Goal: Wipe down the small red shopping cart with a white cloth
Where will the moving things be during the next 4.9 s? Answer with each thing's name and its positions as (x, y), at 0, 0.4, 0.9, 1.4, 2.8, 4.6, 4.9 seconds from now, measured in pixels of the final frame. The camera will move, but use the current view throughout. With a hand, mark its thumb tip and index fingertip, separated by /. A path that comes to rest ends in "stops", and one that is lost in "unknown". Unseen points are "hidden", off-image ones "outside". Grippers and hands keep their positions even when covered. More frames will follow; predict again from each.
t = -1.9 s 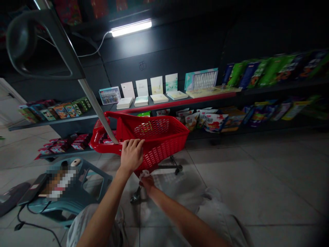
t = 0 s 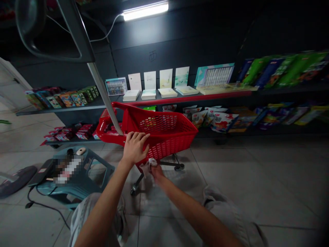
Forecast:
small red shopping cart: (153, 137) (150, 137) (149, 136) (148, 135) (142, 132) (138, 135) (137, 135)
white cloth: (152, 163) (163, 146) (203, 136) (203, 139) (185, 153) (182, 148) (181, 155)
left hand: (149, 145)/(151, 135) (148, 145)/(150, 135) (145, 145)/(148, 135) (140, 139)/(141, 135) (160, 147)/(162, 138) (149, 150)/(150, 151) (177, 164)/(171, 160)
right hand: (147, 161)/(148, 161) (165, 148)/(167, 144) (205, 137)/(210, 129) (202, 141)/(203, 133) (189, 156)/(187, 147) (181, 150)/(180, 144) (175, 162)/(175, 155)

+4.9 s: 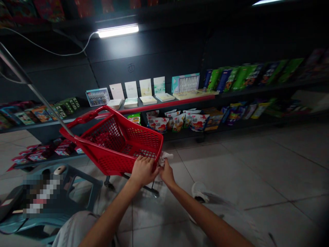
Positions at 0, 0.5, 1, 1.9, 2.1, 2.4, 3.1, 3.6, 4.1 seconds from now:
small red shopping cart: (119, 144) (119, 144) (119, 145) (126, 150) (129, 152) (136, 155) (148, 160) (142, 160) (142, 160)
white cloth: (164, 158) (166, 143) (164, 155) (159, 143) (159, 143) (156, 141) (163, 141) (143, 137) (131, 143)
left hand: (159, 168)/(154, 165) (155, 166)/(150, 167) (149, 169)/(144, 171) (149, 182)/(144, 184) (148, 187)/(141, 187) (152, 195)/(138, 194) (125, 156)/(118, 141) (124, 157)/(117, 142) (124, 160)/(118, 143)
right hand: (159, 166)/(159, 159) (163, 148)/(163, 144) (161, 156)/(158, 153) (165, 150)/(158, 140) (165, 148)/(159, 139) (163, 148)/(158, 139) (170, 148)/(164, 139) (148, 137)/(140, 129) (131, 144)/(127, 142)

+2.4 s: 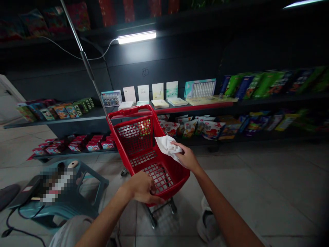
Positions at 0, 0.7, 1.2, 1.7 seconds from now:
small red shopping cart: (148, 158) (160, 164) (154, 164) (154, 164)
white cloth: (168, 146) (176, 147) (156, 140) (141, 145)
left hand: (163, 202)/(149, 198) (136, 158)/(130, 142) (135, 159)/(129, 143) (135, 162)/(130, 145)
right hand: (176, 153)/(170, 144) (183, 155)/(177, 145) (160, 141)/(153, 132) (141, 147)/(137, 144)

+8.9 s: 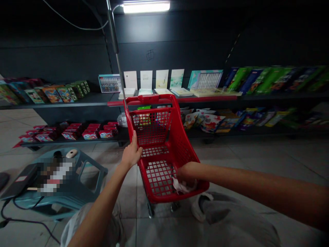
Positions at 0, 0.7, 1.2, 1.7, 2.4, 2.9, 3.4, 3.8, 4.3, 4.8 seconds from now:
small red shopping cart: (160, 154) (161, 156) (160, 154) (158, 150) (155, 144) (161, 140) (173, 136) (175, 134) stops
white cloth: (182, 185) (172, 149) (172, 145) (173, 140) (166, 140) (169, 137) (206, 134) (166, 151) (187, 143) (152, 164)
right hand: (183, 185)/(184, 185) (169, 140)/(169, 140) unknown

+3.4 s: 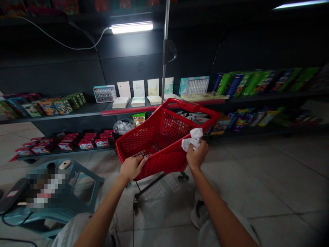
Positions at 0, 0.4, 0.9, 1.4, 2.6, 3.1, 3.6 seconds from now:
white cloth: (192, 139) (154, 158) (176, 149) (142, 171) hidden (134, 185) (170, 159)
left hand: (147, 159)/(143, 165) (146, 156)/(143, 165) (144, 155)/(140, 166) (147, 157)/(142, 165) (145, 158)/(139, 166) (147, 158)/(141, 165) (140, 156)/(136, 165)
right hand: (191, 145)/(195, 139) (152, 165)/(152, 157) (180, 152)/(178, 147) (140, 175)/(139, 166) unknown

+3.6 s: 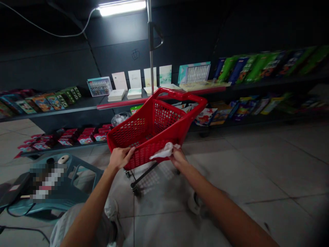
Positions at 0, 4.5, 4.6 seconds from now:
small red shopping cart: (152, 132) (132, 141) (131, 140)
white cloth: (166, 151) hidden (150, 133)
left hand: (134, 149)/(131, 157) (119, 150)/(125, 157) (121, 149)/(125, 156)

